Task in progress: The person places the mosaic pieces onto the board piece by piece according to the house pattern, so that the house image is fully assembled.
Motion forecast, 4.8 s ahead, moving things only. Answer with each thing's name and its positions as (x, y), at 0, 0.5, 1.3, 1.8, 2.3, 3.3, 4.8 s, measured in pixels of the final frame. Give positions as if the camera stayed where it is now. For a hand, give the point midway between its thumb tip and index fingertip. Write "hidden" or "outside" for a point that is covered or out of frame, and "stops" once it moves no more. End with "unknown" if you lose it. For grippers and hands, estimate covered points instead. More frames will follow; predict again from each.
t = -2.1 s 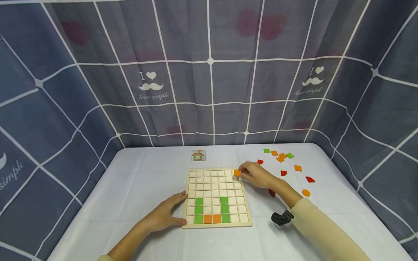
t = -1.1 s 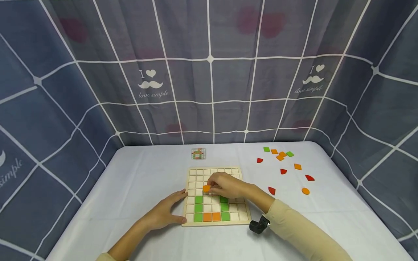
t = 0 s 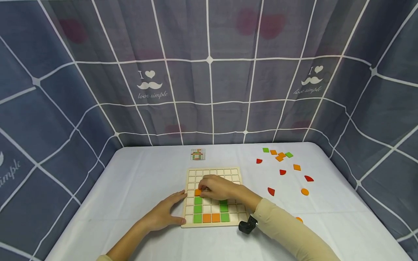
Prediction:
orange square tile: (297, 167) (297, 167) (297, 167) (297, 167) (297, 167) (297, 167) (265, 162)
right hand: (197, 195) (198, 195) (223, 174) (252, 160) (279, 160) (300, 169) (266, 164)

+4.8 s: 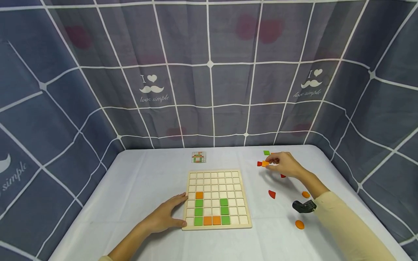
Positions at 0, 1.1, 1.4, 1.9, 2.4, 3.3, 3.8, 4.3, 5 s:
orange square tile: (265, 164) (229, 182) (218, 189) (209, 195) stops
right hand: (266, 166) (228, 185) (217, 192) (207, 198) (204, 198) (233, 172) (262, 157) (278, 160) (281, 162)

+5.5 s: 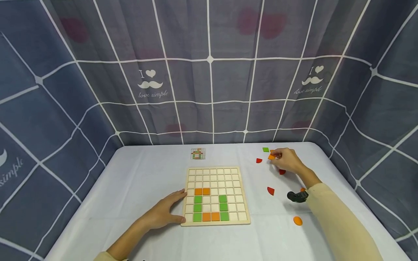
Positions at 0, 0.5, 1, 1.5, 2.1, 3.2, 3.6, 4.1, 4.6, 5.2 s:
orange square tile: (272, 157) (253, 161) (242, 166) (229, 179) (216, 191) stops
right hand: (272, 158) (253, 163) (241, 168) (228, 181) (215, 193) (211, 193) (216, 190) (234, 166) (262, 147) (272, 153)

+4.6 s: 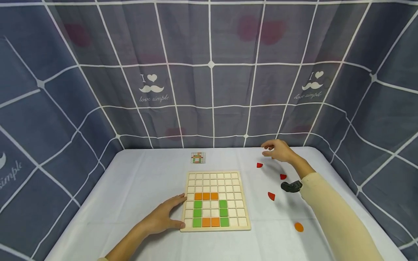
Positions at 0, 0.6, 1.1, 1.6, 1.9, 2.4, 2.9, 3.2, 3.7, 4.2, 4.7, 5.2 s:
orange square tile: (274, 156) (274, 156) (273, 158) (274, 153) (268, 153) (256, 160) (243, 171) (236, 180) (226, 193) (222, 195) stops
right hand: (262, 152) (273, 157) (274, 159) (274, 155) (269, 155) (256, 161) (242, 173) (234, 182) (224, 196) (220, 197) stops

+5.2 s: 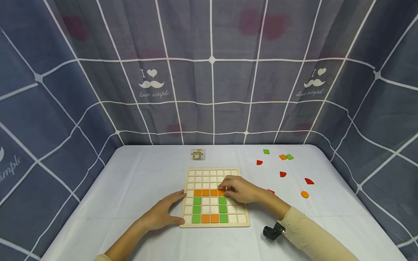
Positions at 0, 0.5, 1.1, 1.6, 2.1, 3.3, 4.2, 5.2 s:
red quarter-circle tile: (272, 191) (272, 191) (272, 191) (271, 193) (267, 190) (213, 184) (191, 190) (189, 193)
right hand: (220, 193) (241, 186) (269, 196) (270, 196) (265, 194) (210, 188) (187, 195) (187, 196)

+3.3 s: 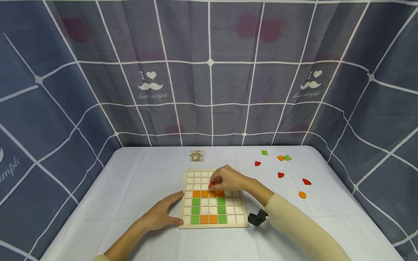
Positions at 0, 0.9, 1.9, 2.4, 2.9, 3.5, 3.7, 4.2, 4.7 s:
red quarter-circle tile: (212, 185) (190, 191) stops
right hand: (209, 189) (186, 196) (186, 196) (192, 188) (216, 173) (245, 158) (253, 160) (256, 165) (258, 166)

